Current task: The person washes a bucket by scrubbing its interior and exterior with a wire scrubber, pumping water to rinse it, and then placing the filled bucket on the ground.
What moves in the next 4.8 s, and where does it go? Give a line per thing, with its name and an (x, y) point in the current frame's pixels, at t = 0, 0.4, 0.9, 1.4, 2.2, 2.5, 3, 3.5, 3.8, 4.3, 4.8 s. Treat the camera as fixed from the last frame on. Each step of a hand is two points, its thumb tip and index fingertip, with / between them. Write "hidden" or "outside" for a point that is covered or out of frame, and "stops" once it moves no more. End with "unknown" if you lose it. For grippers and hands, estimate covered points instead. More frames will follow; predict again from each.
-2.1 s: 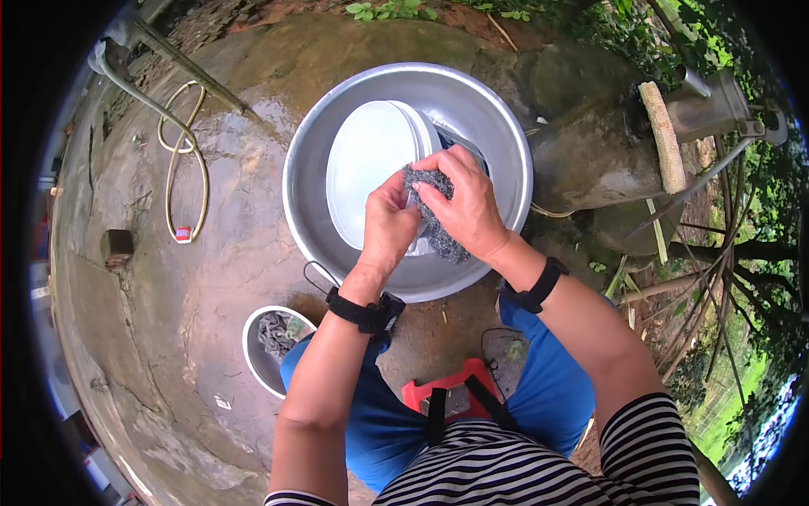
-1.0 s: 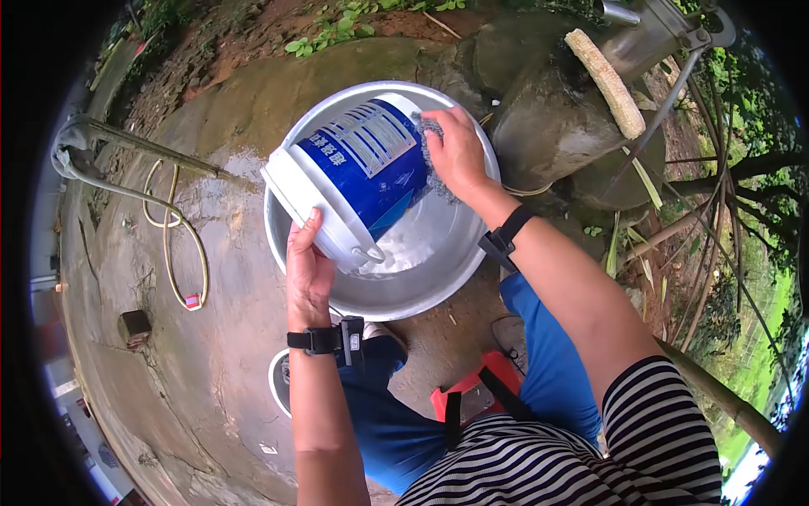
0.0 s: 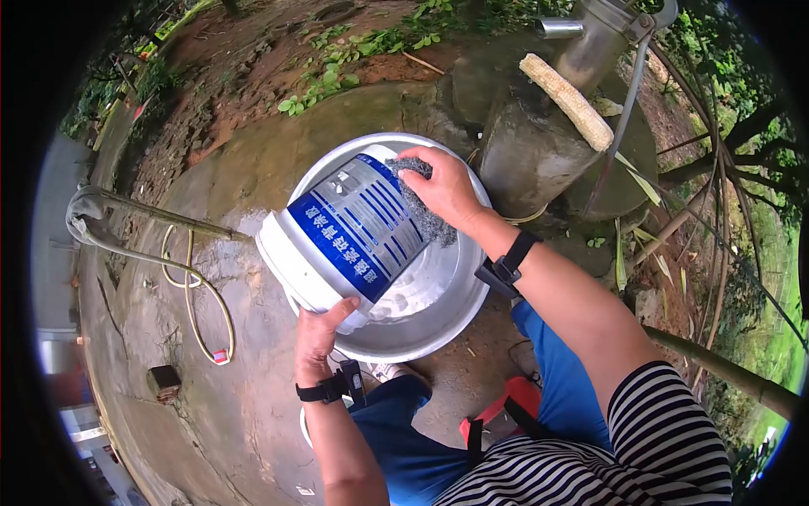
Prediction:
white plastic bucket with blue label: (348, 234) (358, 237) (348, 246) (331, 237) (367, 234) (352, 236) (337, 230) (358, 238) (360, 230) (365, 220) (307, 227)
gray wire scrubber: (423, 205) (432, 196) (427, 209) (417, 202) (431, 193) (426, 198) (418, 194) (390, 187) (429, 184) (346, 260) (402, 200)
left hand: (351, 296)/(338, 270) (353, 290)/(338, 265) (319, 287)/(317, 269) (295, 284)/(296, 264) (370, 288)/(349, 261) (320, 282)/(318, 265) (308, 284)/(305, 266) (323, 283)/(320, 266) (315, 285)/(318, 265) (325, 268)/(333, 253) (251, 286)/(276, 260)
right hand: (404, 170)/(404, 156) (413, 158)/(420, 146) (409, 185)/(414, 170) (398, 179)/(398, 161) (412, 156)/(412, 153) (403, 169)/(406, 154) (402, 164)/(403, 148) (379, 173)/(383, 154) (434, 144)/(434, 134) (345, 269)/(334, 255) (394, 178)/(393, 161)

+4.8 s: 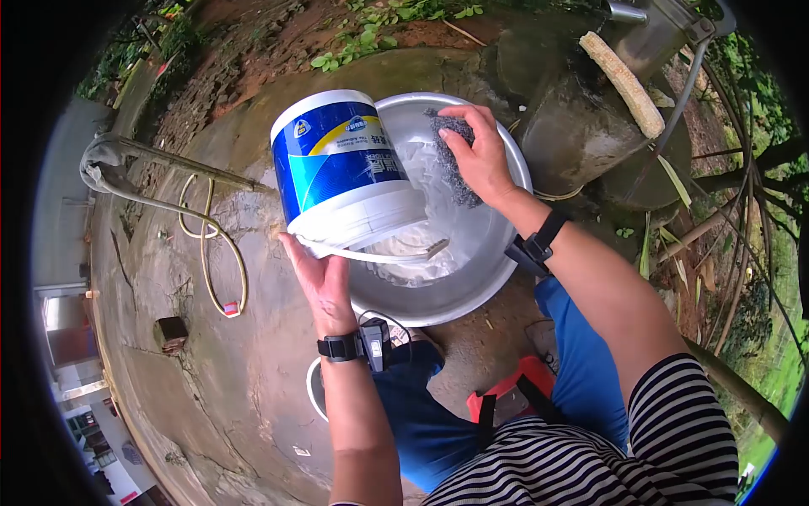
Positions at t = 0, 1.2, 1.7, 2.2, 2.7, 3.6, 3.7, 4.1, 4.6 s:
white plastic bucket with blue label: (344, 173) (364, 212) (406, 226) (396, 221) (429, 211) (399, 218) (411, 211) (431, 222) (412, 215)
gray wire scrubber: (453, 154) (470, 220) (453, 233) (434, 215) (411, 236) (426, 192) (411, 227) (441, 191) (455, 176)
left hand: (277, 231)/(306, 206) (279, 241)/(299, 213) (324, 216)/(371, 197) (356, 204)/(392, 190) (347, 209)/(400, 193) (352, 211)/(411, 193) (343, 209)/(400, 192) (352, 207)/(413, 192) (372, 200)/(402, 195)
right hand: (446, 131)/(447, 113) (437, 207)/(411, 173) (421, 197)/(422, 196) (418, 197)/(414, 183) (398, 231)/(391, 220) (411, 170)/(409, 158) (402, 222)/(399, 210) (417, 160)/(418, 148) (436, 141)/(437, 131)

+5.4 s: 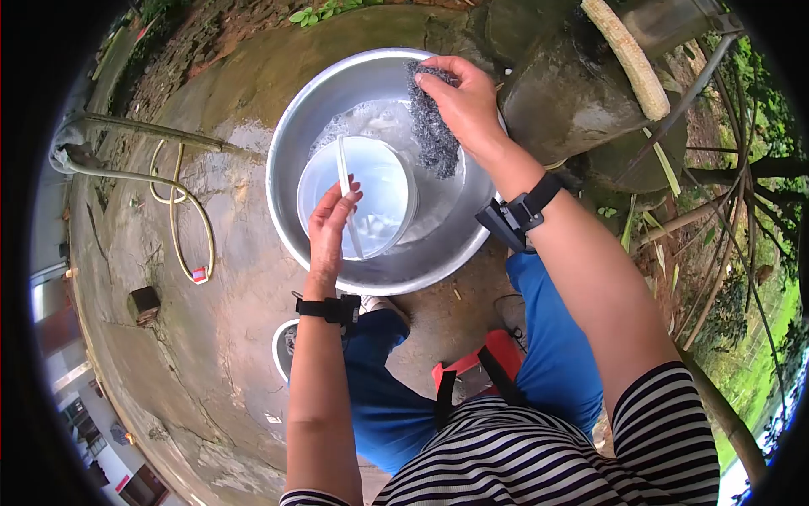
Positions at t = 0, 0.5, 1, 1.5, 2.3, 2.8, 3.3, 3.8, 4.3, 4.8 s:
white plastic bucket with blue label: (358, 197) (355, 192) (361, 148) (361, 159) (356, 133) (370, 131) (364, 140) (347, 143) (404, 177) (399, 176)
gray wire scrubber: (432, 124) (452, 110) (382, 175) (361, 174) (442, 111) (402, 132) (466, 122) (443, 120) (406, 159) (380, 158)
left hand: (356, 194)/(346, 173) (388, 225)/(377, 213) (364, 206)/(355, 190) (378, 215)/(373, 201) (303, 173)/(313, 159) (326, 178)/(325, 159) (248, 187)/(292, 160) (300, 175)/(289, 165) (336, 169)/(360, 182) (324, 170)/(350, 177)
right hand: (417, 75)/(421, 68) (447, 61)/(449, 54) (370, 163)/(364, 147) (360, 175)/(356, 164) (435, 87)/(437, 72) (400, 128)/(399, 114) (443, 77)/(445, 67) (439, 110)/(437, 94) (384, 113)/(386, 100) (372, 143)/(374, 132)

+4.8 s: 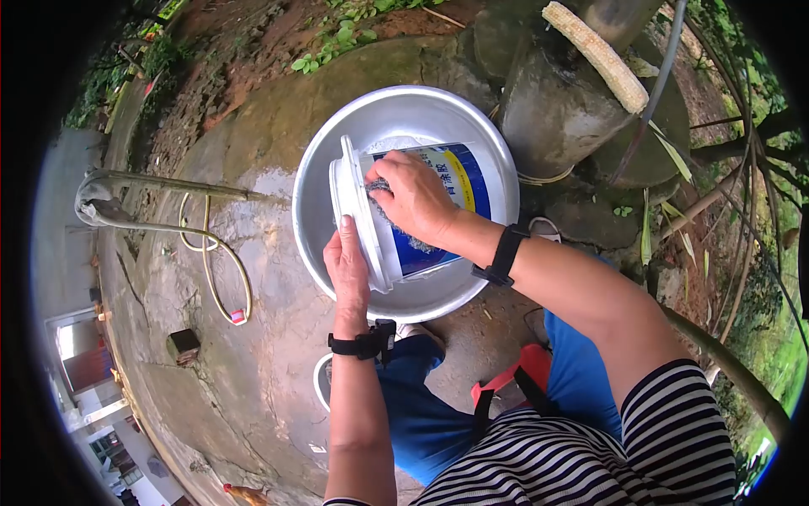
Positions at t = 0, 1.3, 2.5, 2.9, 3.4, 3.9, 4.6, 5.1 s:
white plastic bucket with blue label: (407, 213) (404, 233) (361, 216) (371, 207) (367, 203) (349, 186) (331, 196) (339, 207)
gray wire scrubber: (386, 200) (403, 220) (440, 180) (413, 190) (441, 164) (404, 195) (397, 194) (425, 197)
left hand: (340, 216)/(364, 219) (360, 223)/(365, 243) (289, 227)/(317, 206) (339, 226)/(344, 210) (302, 237)/(315, 222) (287, 234)/(306, 229) (274, 232)/(276, 231) (297, 228)/(283, 234)
right hand: (377, 188)/(376, 177) (383, 191)/(382, 178) (413, 136)/(414, 131) (398, 173)/(396, 163) (412, 129)/(410, 117) (387, 188)/(374, 175) (386, 192)/(377, 176) (406, 161)/(405, 149)

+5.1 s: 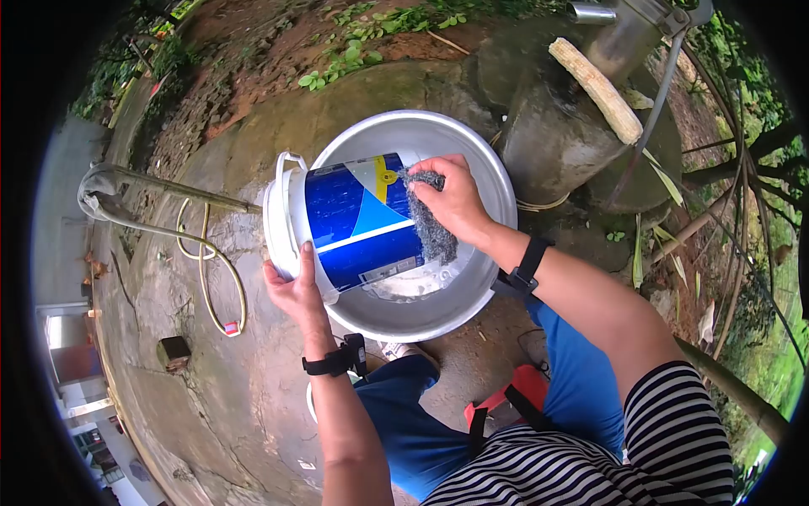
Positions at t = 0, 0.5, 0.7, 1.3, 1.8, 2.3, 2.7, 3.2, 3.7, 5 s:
white plastic bucket with blue label: (348, 225) (363, 226) (331, 228) (336, 233) (418, 225) (433, 214) (431, 186) (422, 173) (427, 181) (428, 174)
gray wire scrubber: (430, 220) (445, 204) (434, 258) (402, 225) stops
metal water pump handle: (657, 108) (657, 108) (657, 108) (657, 108) (677, 118) (750, 149) (730, 146) (674, 111) (706, 128) (721, 143)
left hand: (306, 242)/(292, 248) (318, 246)/(300, 255) (298, 242)/(284, 253) (300, 243)/(293, 247) (382, 216)/(394, 212) (423, 206)/(431, 209) (425, 178)/(434, 180) (442, 116)/(450, 126) (488, 123)/(473, 130) (474, 174)/(464, 138)
right hand: (415, 185)/(415, 173) (428, 170)/(427, 164) (413, 233)/(409, 225) (619, 73)/(631, 34) (642, 196)/(631, 206) (753, 242)/(748, 263) (720, 247)/(716, 259) (641, 177)/(637, 182) (684, 229)/(682, 241) (690, 239)/(688, 260)

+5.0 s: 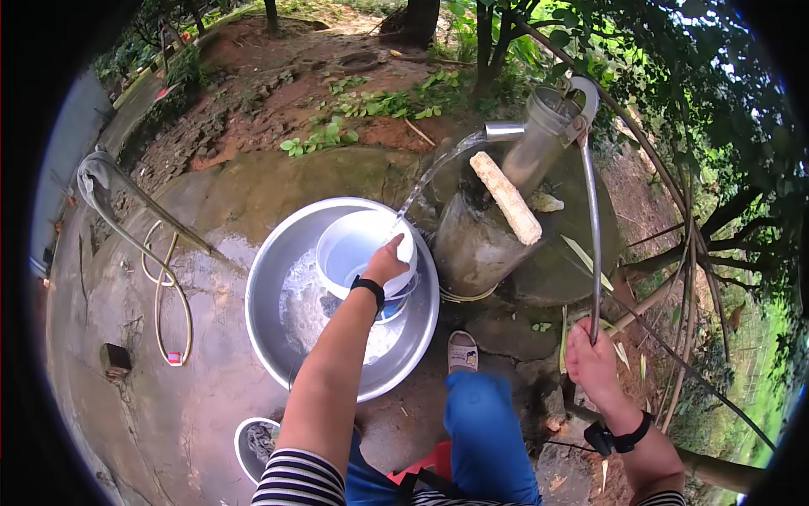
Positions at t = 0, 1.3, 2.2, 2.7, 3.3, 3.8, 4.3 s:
white plastic bucket with blue label: (364, 259) (339, 249) (366, 264) (348, 304) (294, 266) (254, 219) (246, 244)
metal water pump handle: (595, 234) (595, 227) (553, 205) stops
left hand: (403, 264)/(400, 232) (405, 236)/(383, 230) (351, 294)/(355, 293) (328, 320)/(347, 313) (288, 338)/(280, 333) (312, 330)/(290, 318) (238, 298)/(237, 281)
right hand: (576, 322)/(573, 339) (568, 317)/(568, 331) (507, 270)/(517, 268) (373, 328)/(367, 301) (347, 242)/(345, 241) (328, 224)/(307, 230) (332, 253)/(306, 268)

